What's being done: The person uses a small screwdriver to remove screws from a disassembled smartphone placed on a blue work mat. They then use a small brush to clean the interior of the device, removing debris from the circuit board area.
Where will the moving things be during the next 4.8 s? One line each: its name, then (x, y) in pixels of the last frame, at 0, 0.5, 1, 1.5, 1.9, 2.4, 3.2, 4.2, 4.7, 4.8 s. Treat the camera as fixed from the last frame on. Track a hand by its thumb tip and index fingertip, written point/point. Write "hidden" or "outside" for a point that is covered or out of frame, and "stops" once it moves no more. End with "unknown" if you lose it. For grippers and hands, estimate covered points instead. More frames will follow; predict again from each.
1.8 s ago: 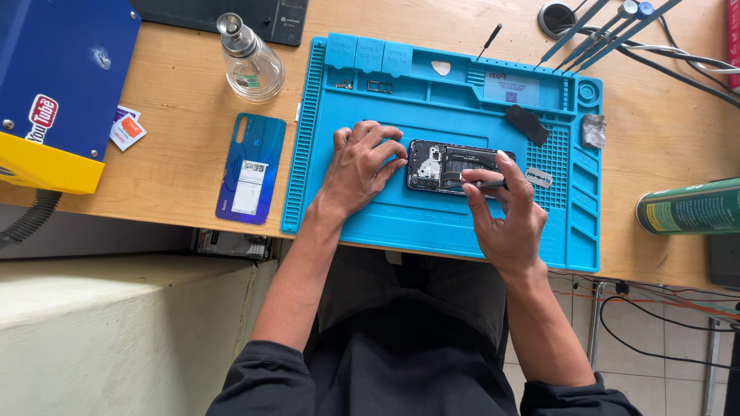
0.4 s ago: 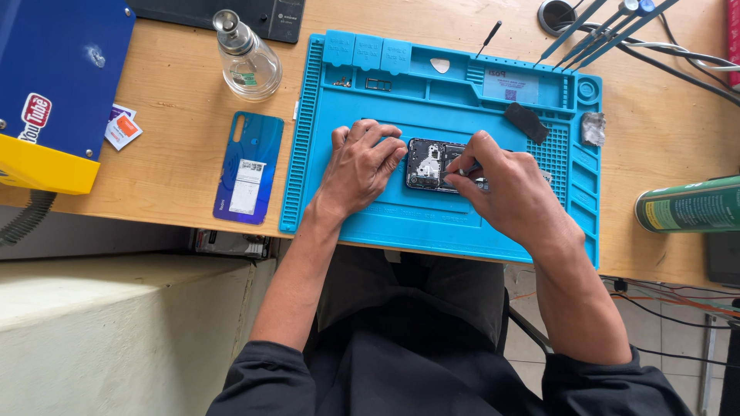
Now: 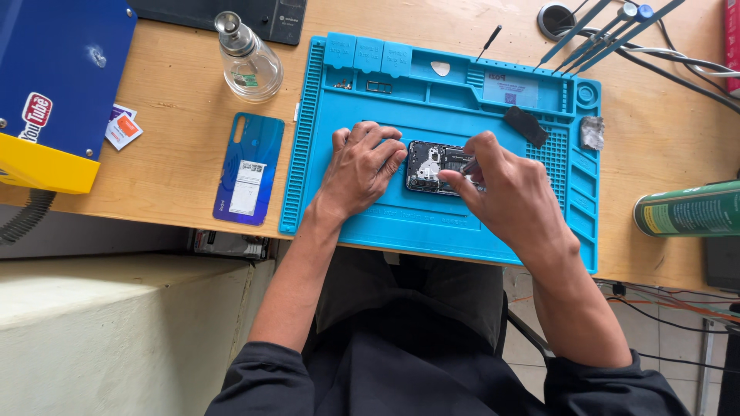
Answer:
right hand: (448, 175)/(468, 154) (452, 182)/(462, 162) (448, 178)/(460, 155) (443, 179)/(477, 145) (448, 182)/(478, 146) (445, 182)/(484, 149) (451, 178)/(491, 147) (451, 177)/(489, 143) stops

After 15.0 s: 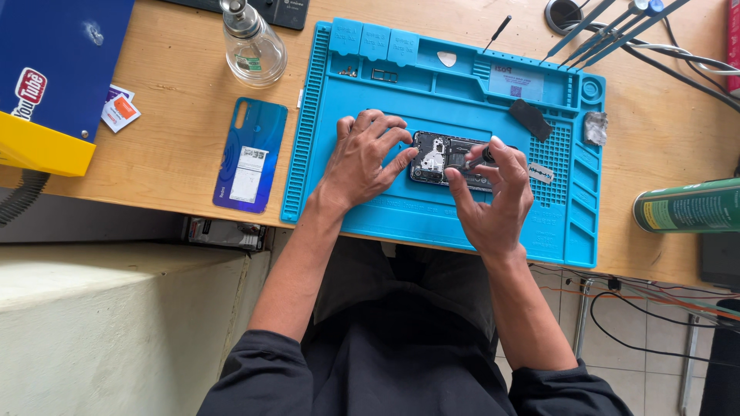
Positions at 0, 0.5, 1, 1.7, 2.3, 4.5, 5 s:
small precision screwdriver: (476, 161) (475, 160) (489, 157) (514, 156) (488, 180) (397, 208) (404, 208)
left hand: (415, 150)/(410, 144) (415, 150)/(410, 144) (421, 176)/(422, 161) (408, 154)/(408, 153) (433, 175)/(440, 163) (414, 221)/(411, 211) (421, 213)/(426, 202)
right hand: (456, 171)/(500, 139) (456, 171)/(504, 133) (465, 166)/(525, 132) (486, 159)/(570, 135) (487, 199)/(497, 190) unknown

